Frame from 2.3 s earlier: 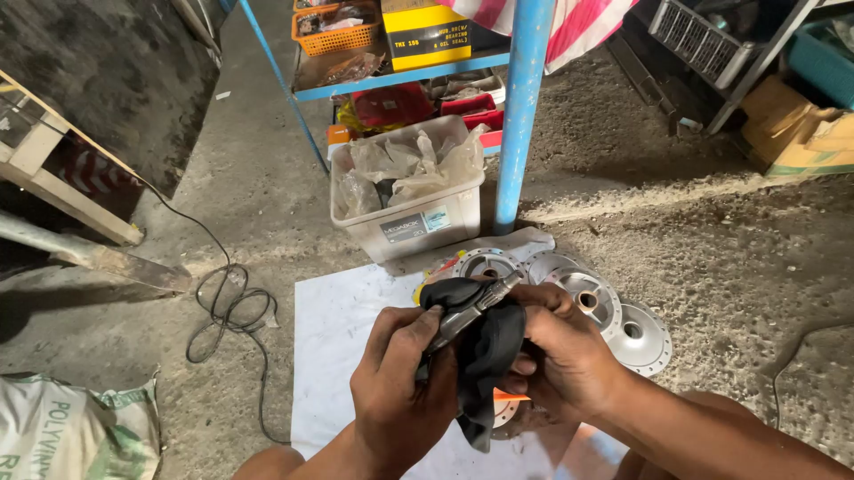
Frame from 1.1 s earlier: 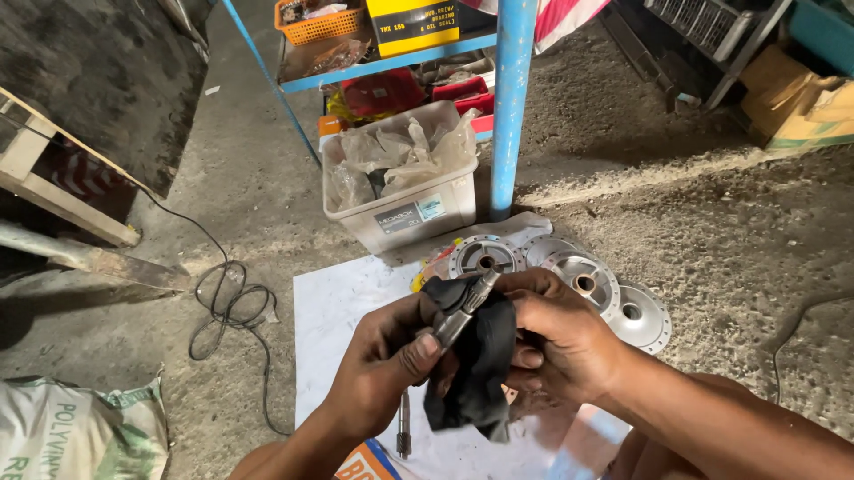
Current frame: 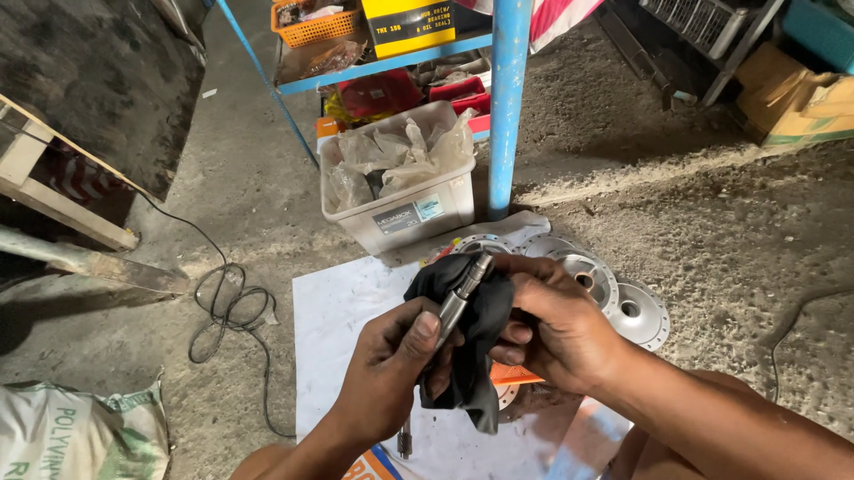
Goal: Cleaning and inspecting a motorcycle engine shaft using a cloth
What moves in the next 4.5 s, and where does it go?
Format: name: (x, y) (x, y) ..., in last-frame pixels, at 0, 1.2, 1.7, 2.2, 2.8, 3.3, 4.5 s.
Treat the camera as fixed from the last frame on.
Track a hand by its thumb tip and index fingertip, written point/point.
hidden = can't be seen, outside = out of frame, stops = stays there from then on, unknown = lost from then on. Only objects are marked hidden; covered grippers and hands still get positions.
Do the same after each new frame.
splined steel engine shaft: (448, 315) (443, 330) (437, 322) (430, 314) (435, 319) (434, 315) (439, 325)
black cloth: (474, 336) (472, 319) (490, 334) (482, 332) (491, 326) (477, 350) (487, 348)
left hand: (430, 318)/(452, 345) (448, 354)/(435, 357) (436, 348)/(429, 357) (419, 337)/(430, 340) (430, 342)/(437, 343) (431, 338)/(437, 338) (443, 349)/(440, 320)
right hand: (499, 287)/(479, 276) (504, 323)/(483, 296) (514, 278)/(515, 282) (507, 276)/(485, 291) (508, 321)/(483, 305) (488, 327)/(484, 308) (499, 318)/(501, 322)

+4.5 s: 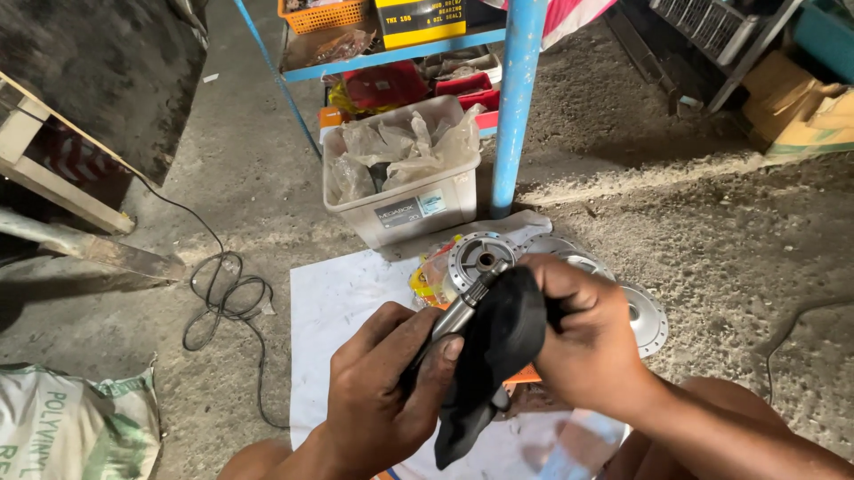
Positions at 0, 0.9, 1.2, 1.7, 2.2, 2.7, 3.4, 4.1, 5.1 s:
splined steel engine shaft: (451, 321) (441, 315) (434, 306) (420, 310) (389, 296) (432, 333) (445, 348) (450, 344) (443, 339)
black cloth: (498, 347) (523, 322) (540, 332) (486, 356) (479, 366) (497, 336) (510, 367) (519, 375) (510, 378)
left hand: (454, 346)/(452, 316) (440, 337)/(452, 323) (430, 331)/(445, 316) (479, 369)/(446, 329) (427, 337)/(413, 311) (459, 381)/(450, 349) (450, 370)/(470, 348) (455, 370)/(469, 355) (450, 361)/(458, 356)
right hand: (510, 316)/(512, 321) (543, 284)/(545, 262) (543, 265)/(527, 284) (496, 330)/(506, 315) (476, 359)/(456, 284) (518, 353)/(478, 299) (501, 355)/(488, 330) (514, 357)/(488, 333) (506, 356)/(492, 330)

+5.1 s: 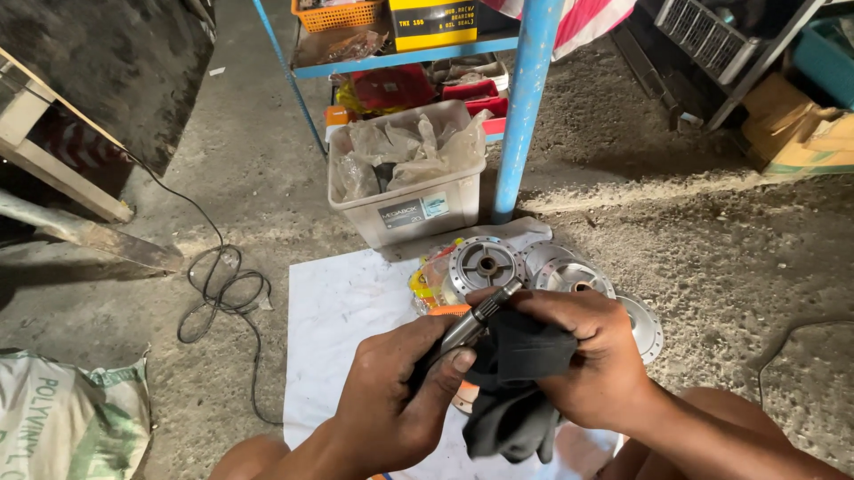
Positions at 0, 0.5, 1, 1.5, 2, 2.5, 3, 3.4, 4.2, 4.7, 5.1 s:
left hand: (466, 357)/(472, 353) (469, 355)/(467, 335) (467, 357)/(468, 333) (458, 362)/(487, 352) (465, 366)/(488, 351) (467, 365)/(493, 352) (470, 372)/(492, 366) (473, 367)/(493, 351) (465, 363)/(489, 347) (470, 364)/(486, 361) (466, 368)/(479, 355)
right hand: (517, 356)/(505, 330) (513, 349)/(533, 362) (521, 355)/(534, 365) (527, 356)/(509, 333) (524, 357)/(518, 339) (527, 356)/(526, 351) (513, 358)/(514, 336) (524, 349)/(524, 345) (527, 351)/(520, 344) (531, 361)/(521, 324) (525, 350)/(521, 336)

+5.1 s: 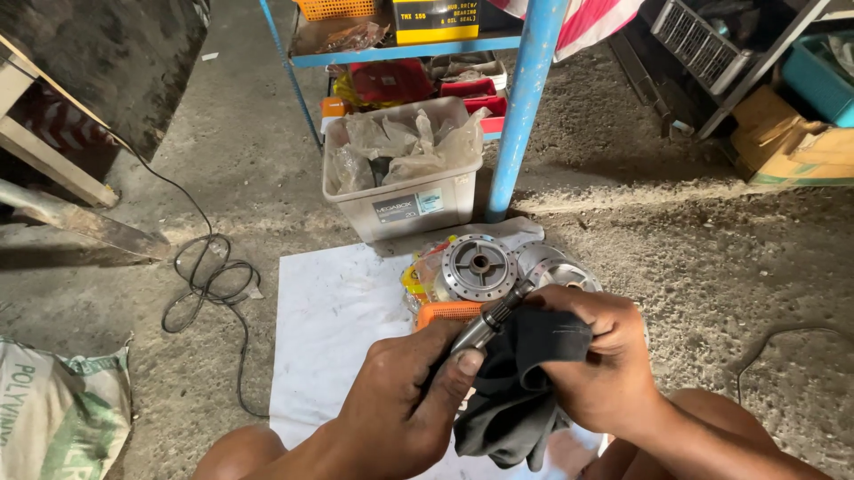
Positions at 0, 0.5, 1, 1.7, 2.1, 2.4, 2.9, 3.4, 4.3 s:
left hand: (471, 362)/(484, 350) (467, 359)/(484, 344) (466, 357)/(483, 371) (468, 362)/(480, 376) (466, 356)/(487, 368) (467, 341)/(471, 372) (462, 334)/(491, 342) (469, 345)/(488, 334) (464, 351)/(478, 338)
right hand: (527, 347)/(524, 333) (529, 344)/(520, 339) (525, 356)/(520, 328) (518, 354)/(525, 346) (513, 357)/(520, 339) (535, 340)/(512, 317) (532, 343)/(516, 304) (511, 343)/(517, 326) (525, 337)/(515, 333)

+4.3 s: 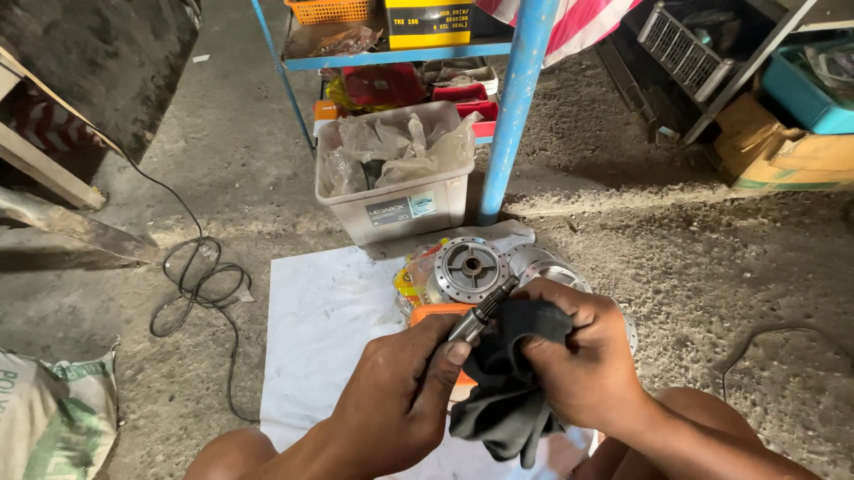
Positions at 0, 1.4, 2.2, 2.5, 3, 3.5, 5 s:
splined steel engine shaft: (464, 332) (465, 327) (451, 332) (441, 332) (424, 325) (423, 317) (466, 339)
black cloth: (510, 376) (514, 374) (507, 370) (501, 349) (488, 365) (479, 382) (513, 378)
left hand: (459, 352)/(473, 338) (465, 351)/(467, 322) (460, 356)/(478, 340) (470, 360)/(471, 343) (458, 352)/(461, 344) (460, 356)/(454, 348) (463, 351)/(482, 349)
right hand: (518, 338)/(509, 334) (520, 353)/(510, 322) (539, 359)/(495, 317) (504, 346)/(483, 317) (499, 328)/(466, 302) (463, 351)/(458, 340) (508, 358)/(473, 315)

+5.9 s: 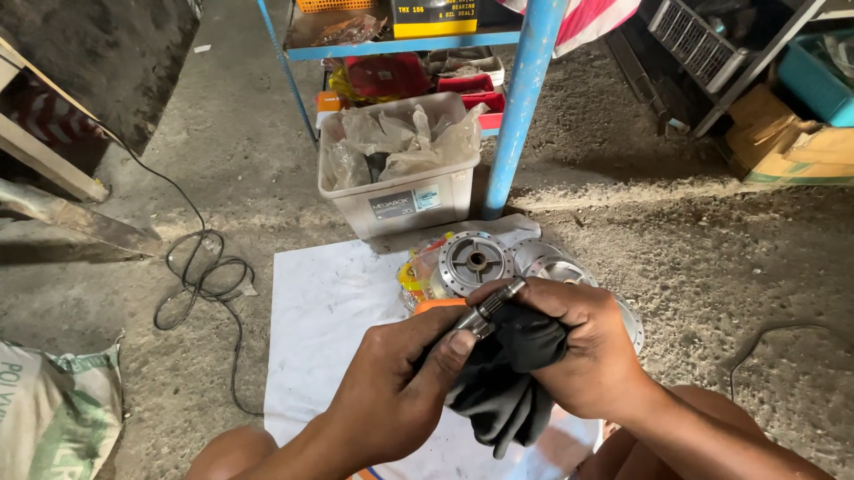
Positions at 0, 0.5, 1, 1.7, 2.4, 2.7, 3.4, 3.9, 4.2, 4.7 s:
splined steel engine shaft: (466, 328) (480, 313) (472, 311) (472, 318) (472, 320) (470, 313) (471, 317) stops
black cloth: (510, 371) (513, 347) (524, 356) (523, 353) (524, 356) (525, 356) (525, 353) (528, 353) (524, 360) (521, 362)
left hand: (463, 340)/(489, 306) (469, 352)/(489, 330) (460, 347)/(480, 320) (463, 357)/(468, 316) (467, 360)/(467, 324) (461, 352)/(467, 317) (459, 350)/(477, 323) (467, 351)/(484, 336) (466, 354)/(483, 330) (460, 350)/(486, 327)
right hand: (497, 338)/(483, 320) (526, 306)/(497, 288) (512, 317)/(488, 300) (501, 327)/(491, 298) (507, 320)/(492, 303) (523, 310)/(522, 326) (510, 316)/(489, 299) (515, 314)/(495, 299) (508, 321)/(522, 329) (530, 313)/(496, 299)

